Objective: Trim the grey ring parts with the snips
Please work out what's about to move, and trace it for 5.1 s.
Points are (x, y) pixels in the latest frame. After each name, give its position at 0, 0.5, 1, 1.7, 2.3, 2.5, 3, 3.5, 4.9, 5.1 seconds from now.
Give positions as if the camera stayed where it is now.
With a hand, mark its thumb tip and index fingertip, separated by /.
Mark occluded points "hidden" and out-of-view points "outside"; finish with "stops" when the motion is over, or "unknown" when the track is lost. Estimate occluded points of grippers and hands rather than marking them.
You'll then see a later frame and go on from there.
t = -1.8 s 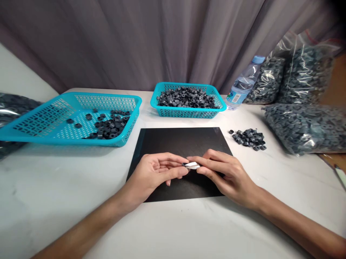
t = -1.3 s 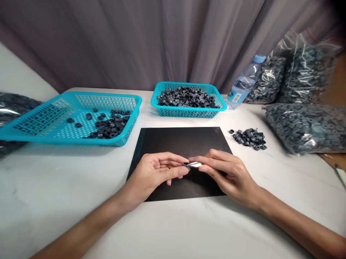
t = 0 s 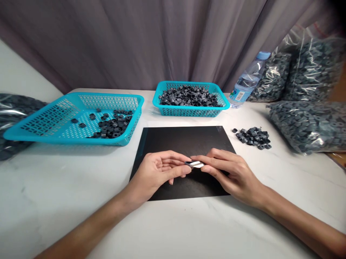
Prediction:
grey ring part: (188, 164) (188, 164) (188, 163) (188, 164) (188, 164) (188, 164) (187, 164) (188, 163) (172, 152) (172, 152)
left hand: (194, 170)/(192, 163) (195, 170)/(191, 162) (195, 169)/(191, 162) (195, 170)/(190, 163) (195, 170)/(190, 163) (195, 170)/(191, 163) (194, 169)/(188, 162) (193, 169)/(189, 162) (197, 173)/(194, 170) (194, 169)/(191, 173)

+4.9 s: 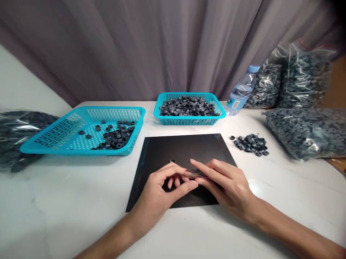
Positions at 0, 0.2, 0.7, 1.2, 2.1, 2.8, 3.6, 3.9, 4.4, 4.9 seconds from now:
small metal snips: (196, 174) (197, 175) (198, 173) (197, 170) (196, 167) (192, 168) (197, 171) (197, 167) (198, 167) (204, 165)
left hand: (197, 181)/(194, 179) (193, 178)/(191, 182) (190, 175)/(190, 182) (183, 167)/(184, 174) (182, 166)/(181, 167) (180, 164)/(180, 168) (173, 161)/(174, 157) (174, 161)/(175, 156) (175, 163)/(176, 157) (172, 158)/(172, 161)
right hand: (201, 179)/(191, 162) (200, 180)/(191, 163) (200, 179)/(191, 162) (202, 176)/(193, 160) (200, 175)/(191, 158) (200, 173)/(191, 168) (202, 170)/(196, 174) (202, 167)/(198, 169) (204, 166)/(200, 171) (205, 162)/(205, 172)

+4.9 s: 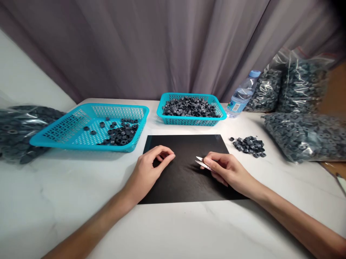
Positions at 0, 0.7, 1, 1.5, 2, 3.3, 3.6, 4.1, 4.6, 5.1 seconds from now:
small metal snips: (204, 163) (205, 177) (203, 183) (205, 179) (193, 176) (192, 172) (200, 159) (199, 159) (204, 171) (201, 179)
grey ring part: hidden hidden hidden (170, 156) (171, 155) (166, 156) (176, 163) (179, 162) (186, 172) (188, 178)
left hand: (174, 155)/(174, 158) (172, 152)/(168, 148) (173, 154)/(168, 147) (175, 158)/(171, 156) (177, 161)/(172, 152) (168, 157)/(166, 152) (179, 165)/(180, 159) (180, 163)/(183, 159) (185, 177)/(191, 166) (180, 179)/(193, 171)
right hand: (205, 160)/(205, 170) (195, 196)/(185, 192) (195, 202)/(184, 196) (195, 204)/(185, 200) (197, 170)/(197, 181) (198, 167)/(196, 176) (205, 160)/(202, 169) (203, 164)/(197, 166) (209, 178)/(198, 163) (208, 183)/(197, 167)

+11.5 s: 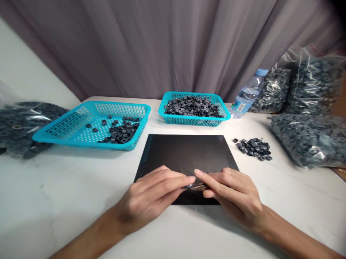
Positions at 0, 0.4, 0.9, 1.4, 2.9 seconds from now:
small metal snips: (198, 186) (198, 188) (205, 179) (201, 180) (201, 160)
grey ring part: (189, 186) (189, 185) (184, 181) (184, 183) (137, 133)
left hand: (181, 186)/(196, 181) (180, 186)/(195, 181) (177, 179)/(188, 178) (176, 181)/(187, 180) (139, 135)/(138, 133)
right hand: (209, 190)/(198, 171) (208, 191)/(197, 172) (213, 184)/(205, 166) (208, 184)/(201, 166) (205, 163)/(201, 159)

